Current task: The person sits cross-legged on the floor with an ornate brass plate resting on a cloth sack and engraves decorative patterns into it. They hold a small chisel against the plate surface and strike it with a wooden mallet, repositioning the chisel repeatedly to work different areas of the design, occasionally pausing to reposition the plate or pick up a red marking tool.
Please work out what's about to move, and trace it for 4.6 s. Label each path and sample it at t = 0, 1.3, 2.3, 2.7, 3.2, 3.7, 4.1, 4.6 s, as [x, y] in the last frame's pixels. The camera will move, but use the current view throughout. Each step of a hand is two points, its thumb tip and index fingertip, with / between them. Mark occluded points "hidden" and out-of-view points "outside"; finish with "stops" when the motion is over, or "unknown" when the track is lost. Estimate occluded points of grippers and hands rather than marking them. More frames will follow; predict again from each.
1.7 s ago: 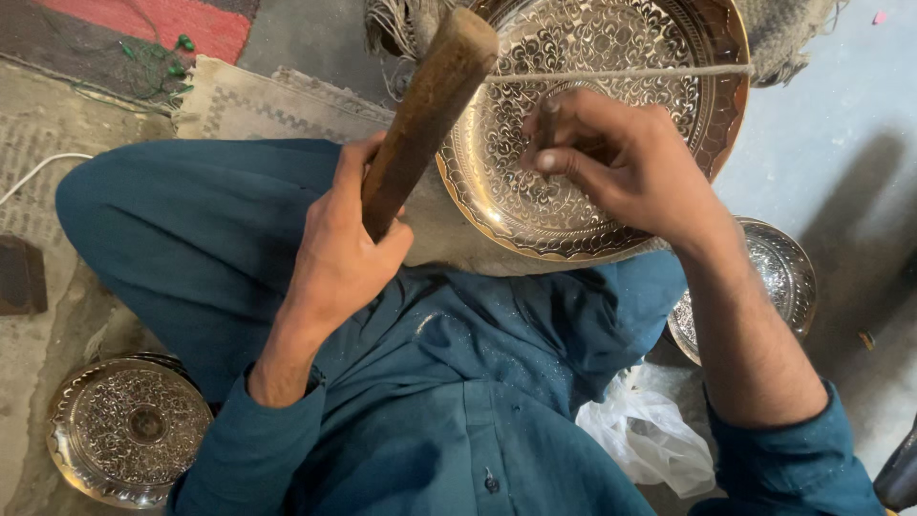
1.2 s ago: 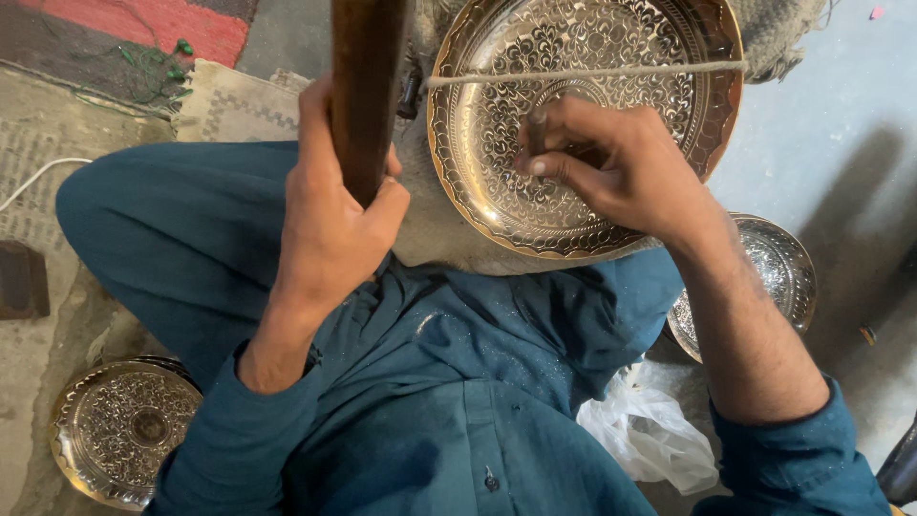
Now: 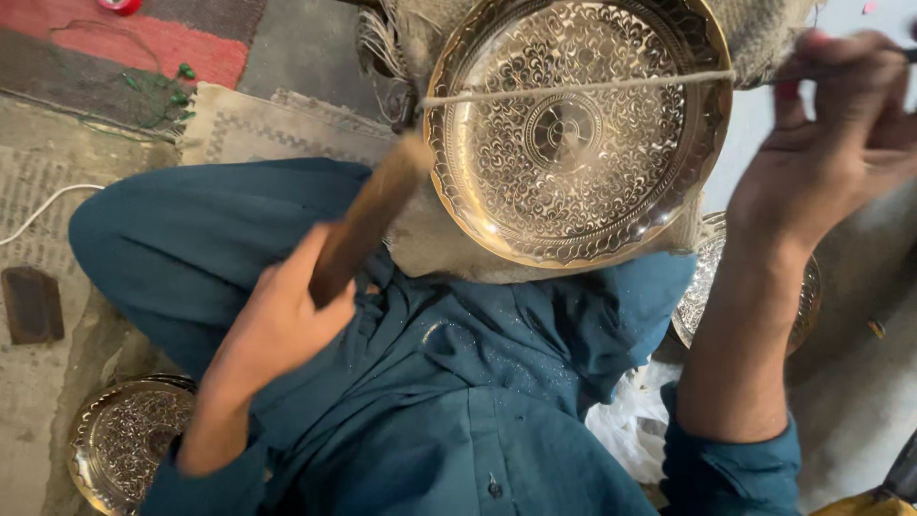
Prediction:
wooden mallet stick: [358, 232] hidden [370, 371] [370, 371] [370, 371] [385, 338] [263, 267] [342, 198]
small metal chisel with red tape: [853, 60] hidden hidden hidden [740, 339] [626, 191] [534, 167] [532, 177]
left hand: [352, 286]/[347, 232] [506, 254]/[489, 227] [314, 126]/[309, 116] [369, 164]/[371, 145] [372, 264]/[376, 250] [387, 363]/[378, 333] [277, 330]/[288, 274] [354, 262]/[339, 222]
right hand: [891, 40]/[856, 55] [577, 103]/[592, 86] [571, 91]/[595, 75] [647, 139]/[675, 134] [722, 339]/[732, 320] [613, 203]/[630, 167] [522, 182]/[529, 163] [520, 190]/[528, 155]

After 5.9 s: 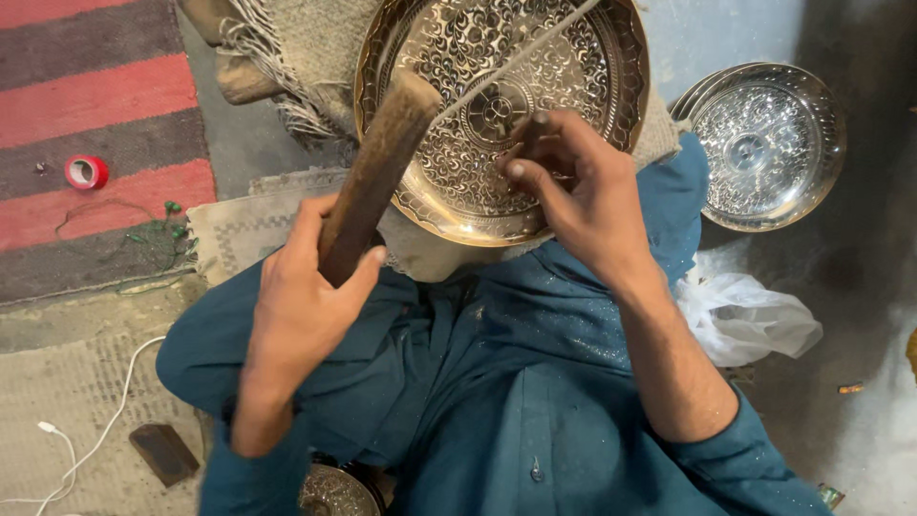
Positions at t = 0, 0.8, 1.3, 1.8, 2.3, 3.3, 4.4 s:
wooden mallet stick: [365, 198] [385, 143] [395, 120] [392, 126] [356, 153] [397, 116] [375, 139]
left hand: [378, 252]/[345, 199] [350, 172]/[402, 78] [346, 183]/[382, 64] [349, 190]/[375, 67] [319, 185]/[369, 88] [332, 161]/[391, 70] [340, 202]/[357, 94]

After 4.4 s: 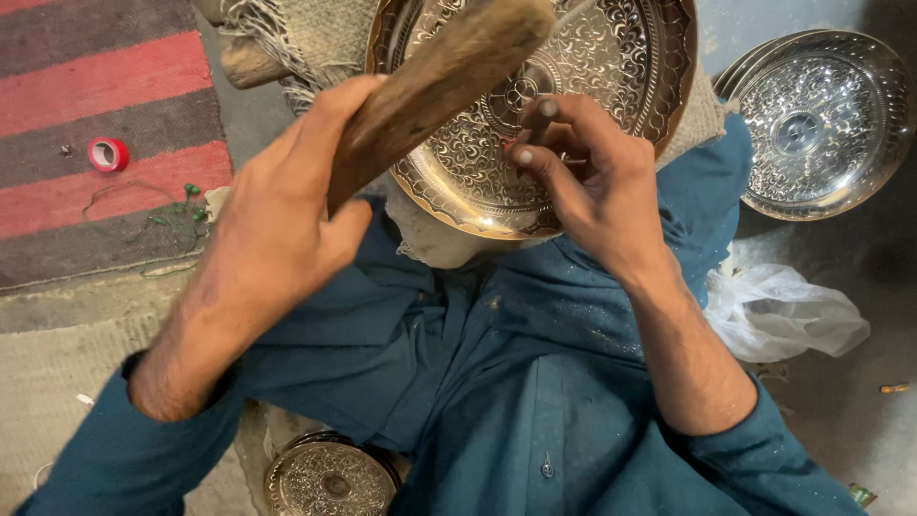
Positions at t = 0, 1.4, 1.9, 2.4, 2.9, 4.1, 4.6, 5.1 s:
wooden mallet stick: [387, 126] [360, 120] [377, 87] [387, 92] [386, 115] [372, 119] [346, 94] [351, 97]
left hand: [354, 189]/[369, 75] [335, 146]/[382, 30] [355, 153]/[385, 25] [335, 137]/[394, 54] [352, 141]/[391, 40] [330, 148]/[381, 55] [348, 155]/[331, 23] [311, 147]/[339, 41]
right hand: [525, 147]/[530, 117] [524, 149]/[529, 108] [527, 149]/[527, 111] [523, 152]/[525, 113] [526, 150]/[530, 114] [521, 152]/[517, 109] [526, 151]/[523, 111] [535, 139]/[533, 97]

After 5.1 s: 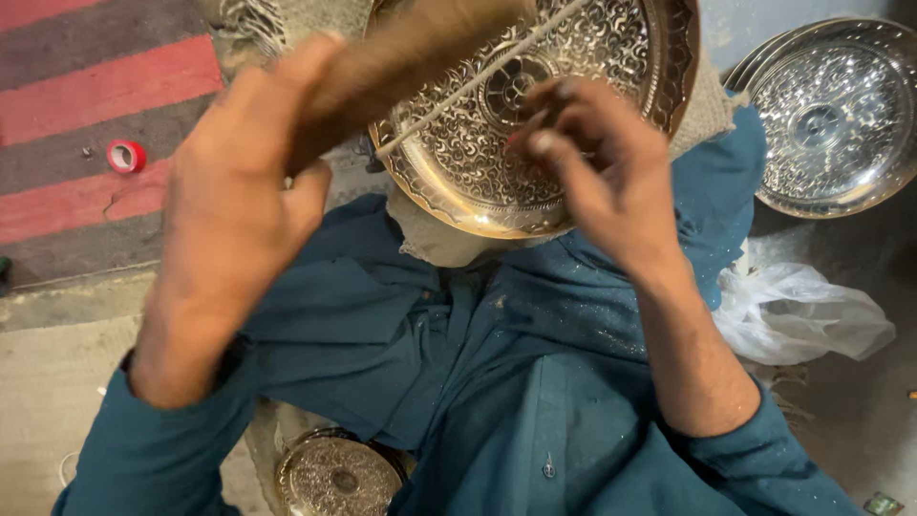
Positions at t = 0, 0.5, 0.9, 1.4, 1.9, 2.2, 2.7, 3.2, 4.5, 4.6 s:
wooden mallet stick: [351, 97] [375, 119] [381, 115] [360, 100] [370, 168] [384, 170] [395, 176] [400, 155] [338, 145] [381, 158]
small metal chisel with red tape: [546, 122] [537, 140] [536, 137] [566, 112] [539, 117] [516, 130] [497, 133] [491, 132] stops
left hand: [314, 148]/[337, 42] [349, 190]/[343, 106] [341, 155]/[374, 44] [319, 165]/[329, 58] [400, 248]/[363, 184] [404, 252]/[363, 186] [395, 243]/[354, 173] [386, 215]/[353, 123] [365, 213]/[341, 127] [361, 221]/[339, 132]
right hand: [538, 136]/[536, 94] [529, 150]/[533, 115] [531, 147]/[531, 109] [547, 112]/[551, 86] [535, 130]/[532, 103] [514, 149]/[501, 118] [508, 153]/[511, 135] [504, 151]/[497, 134] stops

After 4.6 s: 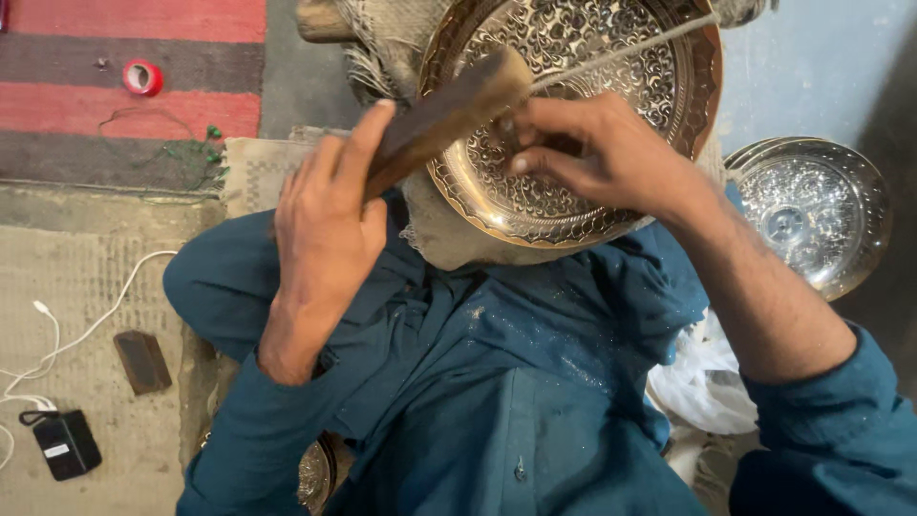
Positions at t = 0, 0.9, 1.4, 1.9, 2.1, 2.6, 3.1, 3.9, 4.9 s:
wooden mallet stick: [405, 143] [413, 130] [426, 128] [398, 117] [386, 139] [420, 132] [425, 130] [428, 120] [427, 132]
left hand: [369, 197]/[376, 107] [387, 168]/[406, 83] [388, 174]/[401, 82] [370, 176]/[368, 91] [391, 209]/[367, 128] [391, 199]/[382, 111] [372, 165]/[406, 72] [375, 168]/[409, 84] [383, 166]/[399, 80]
right hand: [514, 169]/[513, 146] [515, 162]/[512, 138] [516, 164]/[511, 147] [520, 148]/[514, 124] [529, 149]/[533, 132] [521, 155]/[519, 129] [519, 152]/[516, 127] [517, 153]/[516, 134] [517, 162]/[512, 131]

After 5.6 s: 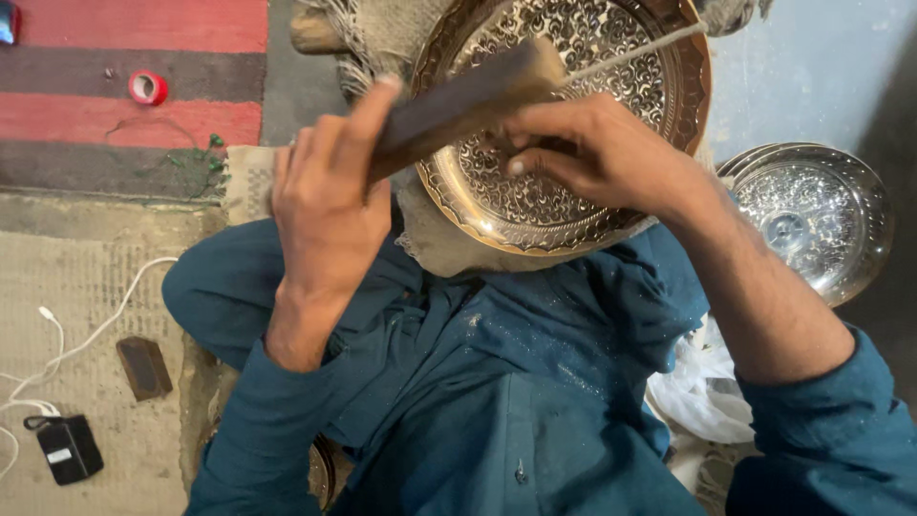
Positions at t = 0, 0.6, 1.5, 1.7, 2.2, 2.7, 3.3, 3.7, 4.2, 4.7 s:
wooden mallet stick: [418, 129] [370, 128] [423, 163] [425, 149] [433, 127] [428, 117] [375, 141] [418, 172] [409, 150] [408, 145]
small metal chisel with red tape: [512, 148] [523, 120] [535, 154] [534, 153] [530, 153] [531, 151] [546, 154] [555, 169] stops
left hand: [381, 169]/[380, 88] [360, 189]/[344, 107] [408, 235]/[390, 156] [401, 217]/[385, 126] [391, 175]/[396, 84] [385, 161]/[411, 86] [383, 215]/[357, 138] [403, 242]/[385, 157] [373, 192]/[403, 100] [386, 167]/[433, 80]
right hand: [515, 173]/[504, 149] [525, 146]/[509, 119] [534, 168]/[529, 142] [529, 171]/[525, 141] [530, 170]/[531, 151] [531, 169]/[529, 152] [538, 176]/[532, 153] [549, 182]/[549, 157] [547, 179]/[546, 148] [548, 177]/[554, 151]

